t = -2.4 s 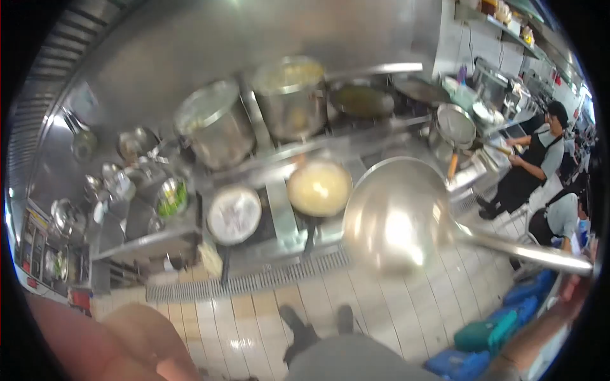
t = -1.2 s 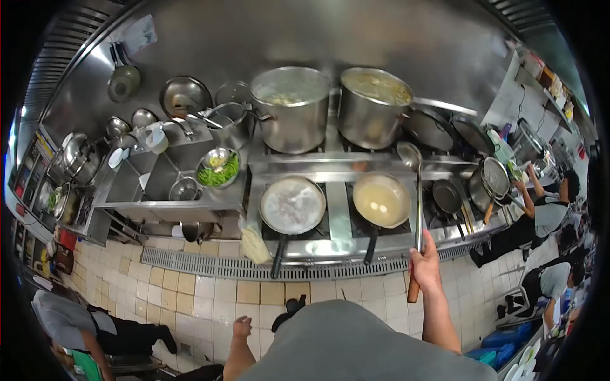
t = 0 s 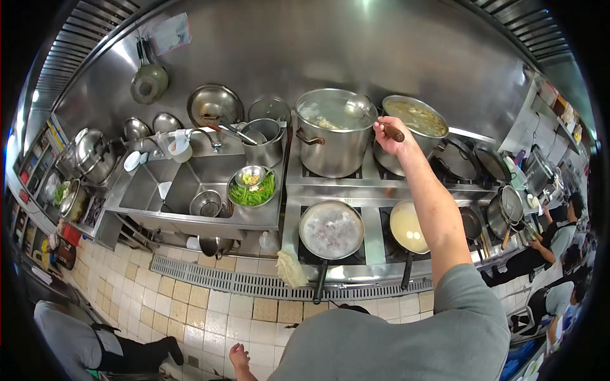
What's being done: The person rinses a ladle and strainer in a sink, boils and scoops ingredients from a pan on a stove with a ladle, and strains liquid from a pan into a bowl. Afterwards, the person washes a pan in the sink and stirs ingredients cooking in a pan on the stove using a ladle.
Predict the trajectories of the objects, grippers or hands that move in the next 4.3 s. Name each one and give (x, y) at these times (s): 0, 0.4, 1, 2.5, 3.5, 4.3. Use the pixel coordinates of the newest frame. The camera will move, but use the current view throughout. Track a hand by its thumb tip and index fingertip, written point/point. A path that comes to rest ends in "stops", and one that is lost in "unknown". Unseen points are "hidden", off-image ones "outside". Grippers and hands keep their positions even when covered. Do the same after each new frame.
steel ladle with wooden handle: (372, 118) (403, 120) (437, 253) (447, 378) (440, 372) (431, 374)
left hand: (242, 344)/(239, 342) (260, 363)/(258, 361) (245, 330)/(245, 330) (419, 279)/(408, 281) (409, 280)/(402, 280) (409, 289)/(401, 288)
right hand: (380, 116)/(379, 120) (425, 123)/(414, 124) (437, 270)/(435, 264) outside (432, 376)/(432, 380) (425, 378)/outside

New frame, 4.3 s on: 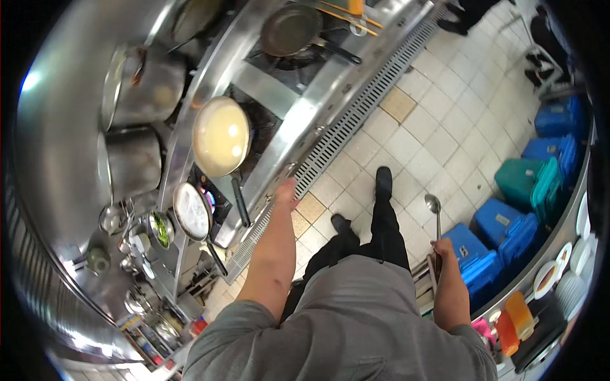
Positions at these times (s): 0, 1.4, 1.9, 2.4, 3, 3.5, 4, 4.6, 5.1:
steel ladle with wooden handle: (438, 229) (229, 290) (182, 293) (164, 275) (156, 263) (155, 261) (153, 264) (160, 267) (174, 258)
left hand: (296, 177)/(294, 178) outside (170, 337)/(169, 332) (149, 282)/(148, 277) (139, 230)/(133, 225) (149, 234)/(150, 231) (157, 246)/(159, 245) (155, 238)/(156, 237) (169, 252)/(170, 249)
right hand: (431, 240)/(436, 246) (237, 292)/(238, 285) (194, 297)/(194, 292) (174, 285)/(175, 281) (163, 278)/(164, 274) (160, 273)/(162, 271) (155, 269)/(157, 268) (168, 283)/(166, 278) (190, 282)/(189, 276)

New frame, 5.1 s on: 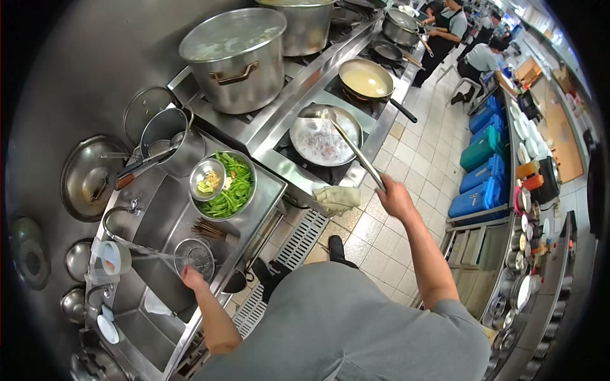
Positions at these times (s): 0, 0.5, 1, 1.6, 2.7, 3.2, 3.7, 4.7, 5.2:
steel ladle with wooden handle: (353, 148) (376, 153) (393, 135) (387, 110) (385, 135) (367, 114) (389, 126) (383, 126) (396, 122)
left hand: (190, 262)/(187, 262) (238, 302)/(228, 302) (347, 197)/(330, 193) (356, 191)/(331, 190) (352, 192)/(332, 194) (350, 193)/(335, 195) stops
right hand: (377, 188)/(379, 173) (392, 168)/(388, 171) (411, 147)/(404, 149) (407, 121)/(401, 117) (415, 135)/(404, 127) (396, 123)/(385, 113) (414, 138)/(405, 127) (407, 139)/(398, 130) (415, 135)/(406, 127)

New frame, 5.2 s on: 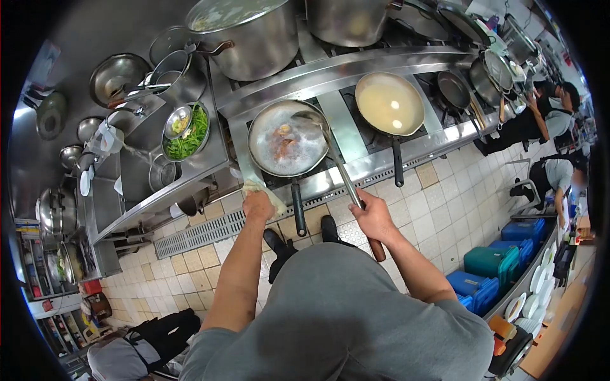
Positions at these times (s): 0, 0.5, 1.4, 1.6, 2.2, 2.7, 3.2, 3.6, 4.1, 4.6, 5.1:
steel ladle with wooden handle: (342, 171) (344, 175) (341, 198) (326, 202) (286, 162) (282, 172) (352, 206) (406, 236) (420, 218) (461, 187) (326, 157)
right hand: (353, 202)/(353, 186) (359, 209)/(359, 192) (359, 228)/(353, 219) (346, 230)/(340, 223) (292, 169)/(291, 176) (292, 183)/(293, 191) (387, 235)/(367, 231) (423, 254)/(414, 255) (416, 212)/(413, 214) (435, 210)/(440, 195) (344, 189)/(343, 174)

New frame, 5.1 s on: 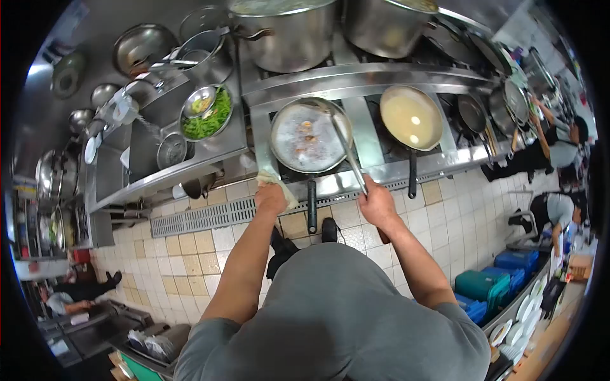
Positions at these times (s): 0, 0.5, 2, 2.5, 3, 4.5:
steel ladle with wooden handle: (350, 159) (345, 179) (243, 159) (244, 155) (271, 159) (282, 171)
left hand: (286, 200)/(272, 189) (285, 200)/(271, 186) (140, 106)/(143, 105) (155, 105)/(161, 107) (159, 83)/(158, 84) (158, 135)/(154, 131)
right hand: (363, 192)/(364, 178) (362, 199)/(355, 197) (236, 180)/(230, 184) (225, 179)/(228, 180) (247, 182)/(266, 177) (260, 213)/(279, 199)

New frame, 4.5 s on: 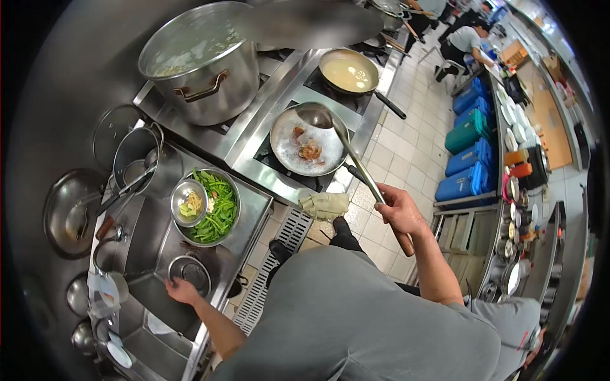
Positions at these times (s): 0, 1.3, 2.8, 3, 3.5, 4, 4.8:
steel ladle with wooden handle: (357, 167) (363, 124) (394, 129) (396, 130) (390, 123) (384, 110) (386, 106)
left hand: (173, 274)/(164, 275) (336, 308)/(332, 308) (329, 302)/(326, 302) stops
right hand: (378, 205)/(373, 186) (391, 134)/(378, 121) (417, 140)/(404, 132) (420, 142)/(407, 133) (421, 130)/(412, 123) (419, 104)/(416, 103) (422, 91)/(414, 87)

